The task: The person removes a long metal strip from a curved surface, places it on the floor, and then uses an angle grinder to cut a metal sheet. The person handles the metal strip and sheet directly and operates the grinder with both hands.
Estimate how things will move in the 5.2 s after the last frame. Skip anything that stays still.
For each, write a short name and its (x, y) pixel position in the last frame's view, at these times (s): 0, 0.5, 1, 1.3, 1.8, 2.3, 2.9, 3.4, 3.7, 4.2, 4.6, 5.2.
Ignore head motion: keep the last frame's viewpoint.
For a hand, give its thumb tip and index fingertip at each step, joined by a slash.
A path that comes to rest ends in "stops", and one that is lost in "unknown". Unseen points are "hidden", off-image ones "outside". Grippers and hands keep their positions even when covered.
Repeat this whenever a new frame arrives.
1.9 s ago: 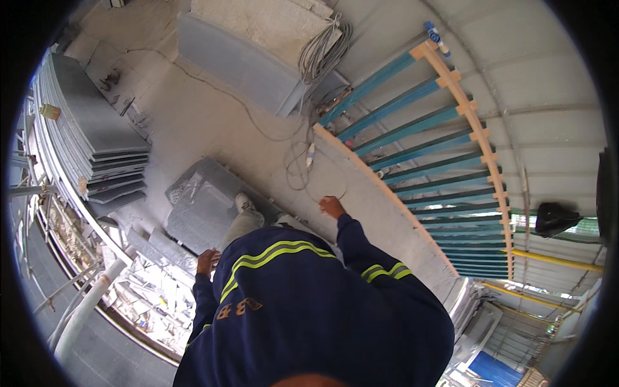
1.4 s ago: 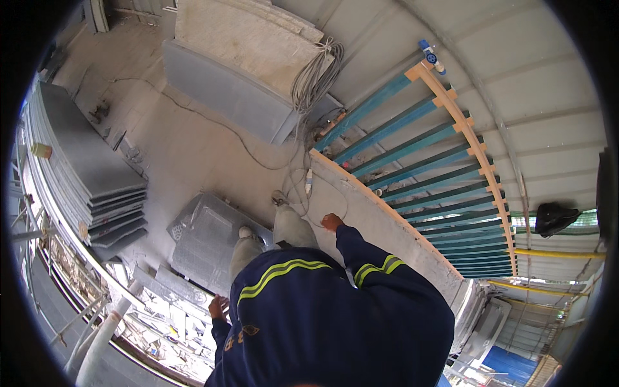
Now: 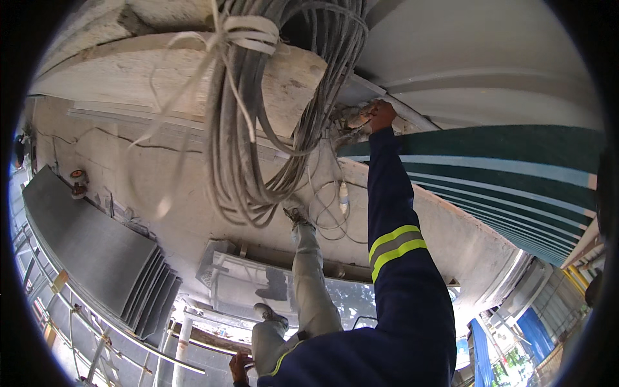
orange and gray angle grinder: (350, 120) (338, 140) (349, 259) (342, 312) (326, 353) (316, 343) (293, 373) (289, 347) (269, 310) (244, 320) (236, 332) (241, 297)
left hand: (239, 354)/(247, 357) (237, 351)/(246, 352) (271, 356)/(268, 353) (285, 376)/(281, 371) outside (350, 361)/(346, 358) (304, 341)/(315, 340) (274, 295)/(282, 288) (250, 292)/(250, 281) (220, 314)/(215, 305) (216, 324)/(212, 316) (232, 275)/(231, 269)
right hand: (369, 99)/(366, 104) (372, 146)/(364, 143) (390, 219)/(380, 217) (403, 278)/(394, 273) (377, 329)/(372, 326) (364, 334)/(360, 331) (327, 352)/(328, 348) (325, 347)/(329, 342) (336, 270)/(347, 261) (302, 267)/(306, 256) (257, 318)/(250, 302) (258, 281)/(259, 271)

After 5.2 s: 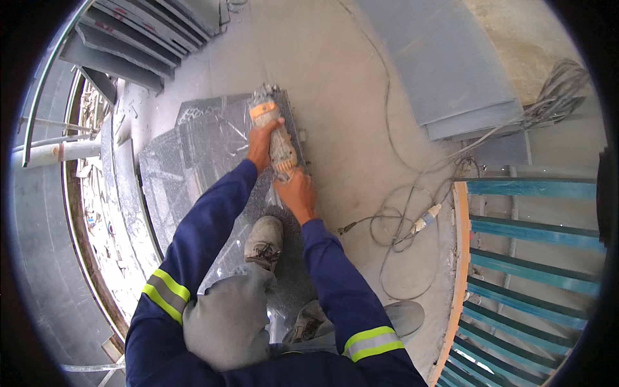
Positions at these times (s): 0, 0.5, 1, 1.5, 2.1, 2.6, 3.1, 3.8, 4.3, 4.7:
orange and gray angle grinder: (277, 138) (278, 112) (278, 116) (278, 117) (276, 116) (277, 120) stops
left hand: (280, 122)/(279, 121) (283, 98)/(281, 100) (281, 104)/(280, 106) stops
right hand: (275, 182)/(293, 174) (277, 152)/(291, 147) (274, 155)/(289, 151) (274, 156)/(289, 153) (273, 155)/(287, 151) (271, 155)/(285, 150) (273, 156)/(283, 152) (273, 159)/(286, 155) stops

